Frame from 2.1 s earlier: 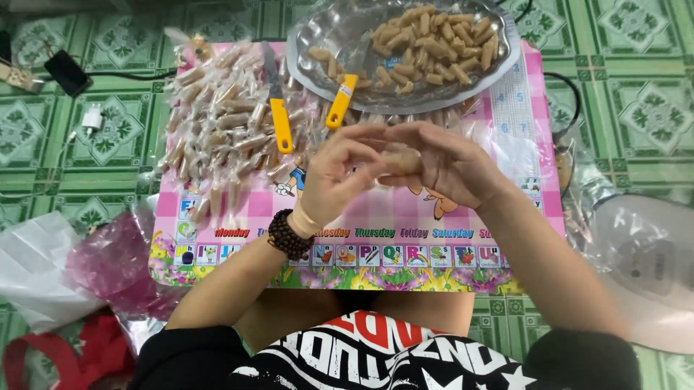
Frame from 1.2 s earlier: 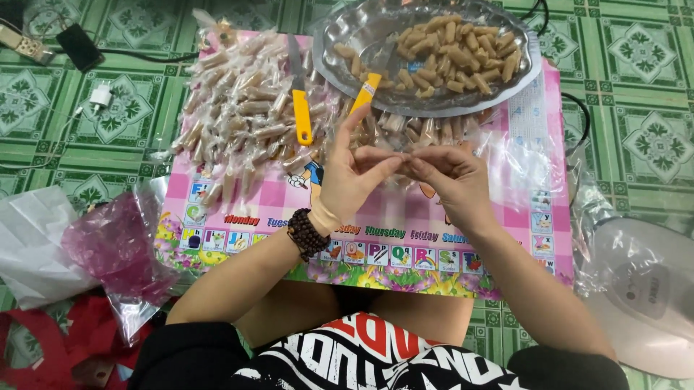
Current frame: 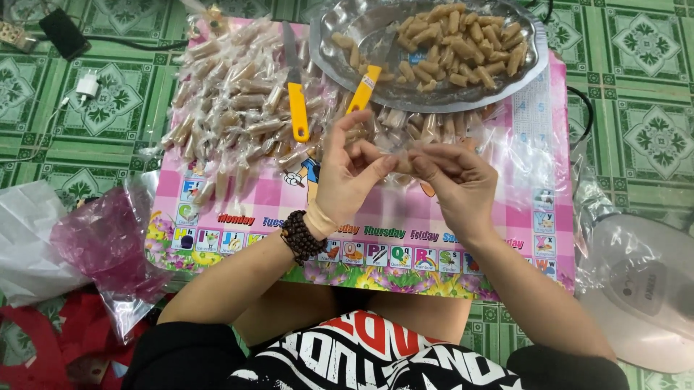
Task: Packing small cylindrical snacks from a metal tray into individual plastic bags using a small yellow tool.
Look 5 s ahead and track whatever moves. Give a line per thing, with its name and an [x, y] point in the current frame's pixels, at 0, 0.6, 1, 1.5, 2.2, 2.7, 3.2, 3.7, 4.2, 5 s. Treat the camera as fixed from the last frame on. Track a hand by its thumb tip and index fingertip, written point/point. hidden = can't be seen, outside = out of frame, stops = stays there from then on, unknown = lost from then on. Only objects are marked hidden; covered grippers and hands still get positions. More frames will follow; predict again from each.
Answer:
left hand: [393, 159]/[367, 111] [391, 158]/[364, 104] [397, 167]/[368, 108] [388, 157]/[368, 104] [389, 161]/[364, 114] [386, 157]/[372, 128] [384, 150]/[387, 140] [390, 156]/[369, 108] [391, 161]/[368, 109] [390, 161]/[361, 111]
right hand: [415, 159]/[426, 146] [418, 154]/[420, 136] [403, 164]/[403, 156] [417, 157]/[409, 153] [424, 151]/[420, 147] [424, 155]/[415, 158] [432, 153]/[427, 150] [426, 151]/[422, 139] [419, 160]/[416, 158] [409, 168]/[402, 157]

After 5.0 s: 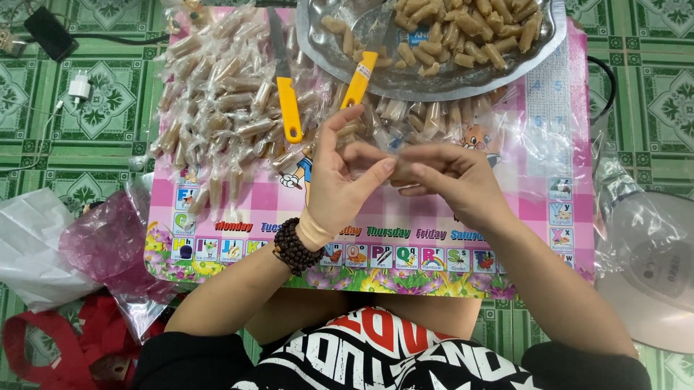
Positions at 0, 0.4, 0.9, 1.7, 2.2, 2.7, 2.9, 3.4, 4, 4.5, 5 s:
tan snack in clear plastic wrapper: [403, 170] [407, 167] [407, 171] [415, 162] [412, 161] [421, 159] [421, 160] [424, 162] [421, 163] [417, 168] [413, 167]
left hand: [392, 162]/[358, 108] [400, 170]/[363, 106] [396, 170]/[367, 107] [396, 166]/[370, 105] [391, 157]/[355, 103] [394, 163]/[359, 106] [392, 164]/[358, 103] [396, 165]/[353, 94] [402, 169]/[369, 105] [405, 169]/[373, 113] [400, 163]/[371, 113]
right hand: [413, 167]/[404, 154] [420, 162]/[416, 155] [412, 162]/[406, 153] [433, 154]/[432, 151] [426, 157]/[426, 158] [440, 153]/[438, 152] [438, 157]/[439, 154] [440, 155]/[439, 155] [433, 155]/[435, 152] [422, 161]/[424, 155] [419, 158]/[421, 154]

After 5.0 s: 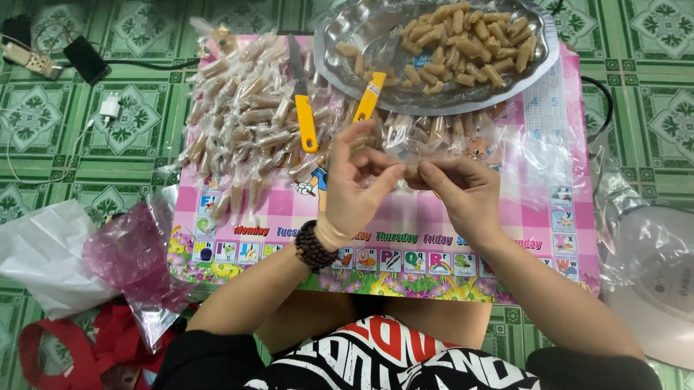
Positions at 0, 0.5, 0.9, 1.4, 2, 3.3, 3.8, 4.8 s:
tan snack in clear plastic wrapper: [413, 171] [420, 170] [415, 181] [417, 182] [428, 175] [425, 166] stops
left hand: [401, 168]/[373, 122] [396, 167]/[364, 115] [406, 174]/[375, 116] [408, 173]/[378, 118] [415, 173]/[435, 172] [409, 166]/[420, 153] [414, 171]/[424, 162] [417, 176]/[422, 166]
right hand: [418, 163]/[420, 160] [430, 162]/[430, 158] [418, 174]/[417, 171] [426, 173]/[419, 167] [434, 167]/[421, 167] [430, 173]/[430, 159] [428, 180]/[429, 154] [426, 177]/[427, 155]

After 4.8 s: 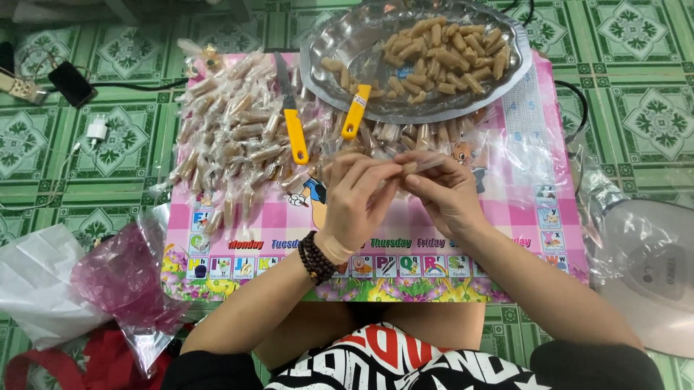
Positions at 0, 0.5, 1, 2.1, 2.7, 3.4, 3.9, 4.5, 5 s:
tan snack in clear plastic wrapper: [409, 168] [409, 165] [406, 167] [395, 175] [394, 178] [393, 176] stops
left hand: [400, 175]/[405, 164] [403, 173]/[404, 151] [389, 172]/[396, 168] [385, 166]/[374, 149] [378, 163]/[372, 140] [381, 161]/[357, 154] [396, 181]/[393, 164] stops
right hand: [411, 177]/[411, 156] [414, 173]/[418, 159] [410, 173]/[413, 155] [403, 180]/[403, 164] [412, 177]/[407, 168] [412, 179]/[414, 169] [410, 176]/[415, 167] [401, 179]/[405, 172] [403, 179]/[406, 169]

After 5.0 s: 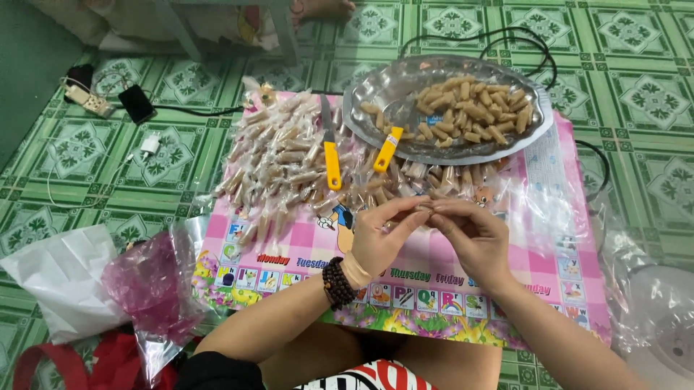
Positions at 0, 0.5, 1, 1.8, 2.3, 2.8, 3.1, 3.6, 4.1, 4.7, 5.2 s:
tan snack in clear plastic wrapper: [425, 209] [418, 208] [429, 218] [434, 223] [421, 221] [420, 225] [423, 224] [492, 189] [486, 189] stops
left hand: [425, 215]/[428, 202] [426, 217]/[420, 200] [423, 216]/[427, 206] [430, 223]/[436, 208] [427, 226]/[424, 212] [427, 233]/[424, 216] [421, 229]/[426, 217] [436, 242]/[449, 205] [447, 263]/[471, 240] [452, 277]/[474, 256] [451, 279]/[473, 256]
right hand: [431, 217]/[435, 208] [432, 216]/[442, 196] [430, 227]/[426, 200] [450, 236]/[426, 197] [430, 230]/[433, 206] [427, 233]/[431, 216] [431, 230]/[433, 212] [503, 192]/[493, 187] [491, 183]/[480, 179] [484, 180]/[486, 184] [489, 191]/[486, 184]

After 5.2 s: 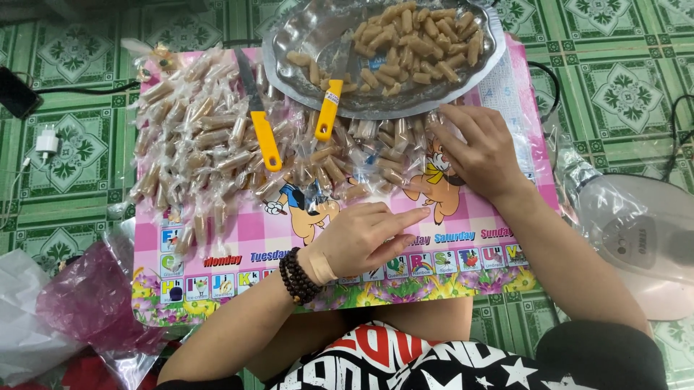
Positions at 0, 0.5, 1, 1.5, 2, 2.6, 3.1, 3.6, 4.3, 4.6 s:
yellow knife with label on handle: [336, 81] [336, 81] [336, 81] [336, 81] [336, 81] [336, 81] [336, 81] [336, 81] [301, 66] [270, 79]
empty clear plastic wrapper: hidden [506, 137] [499, 129] [505, 130] [385, 153] [360, 150] [374, 167] [409, 158] [430, 154] [429, 150]
left hand: [408, 237]/[427, 209] [407, 236]/[429, 208] [406, 236]/[428, 210] [405, 234]/[424, 210] [362, 188]/[350, 137] [341, 167]/[308, 112] [358, 177]/[302, 112] [391, 160]/[346, 71] [278, 74]/[269, 69] [254, 83]/[232, 78]
right hand: [438, 131]/[433, 124] [498, 103]/[494, 93] [477, 131]/[501, 104] [514, 115]/[526, 96] [423, 165]/[423, 137] [489, 112]/[496, 89] [504, 129]/[505, 93] [471, 132]/[385, 135] [463, 131]/[423, 108] [469, 130]/[420, 103]

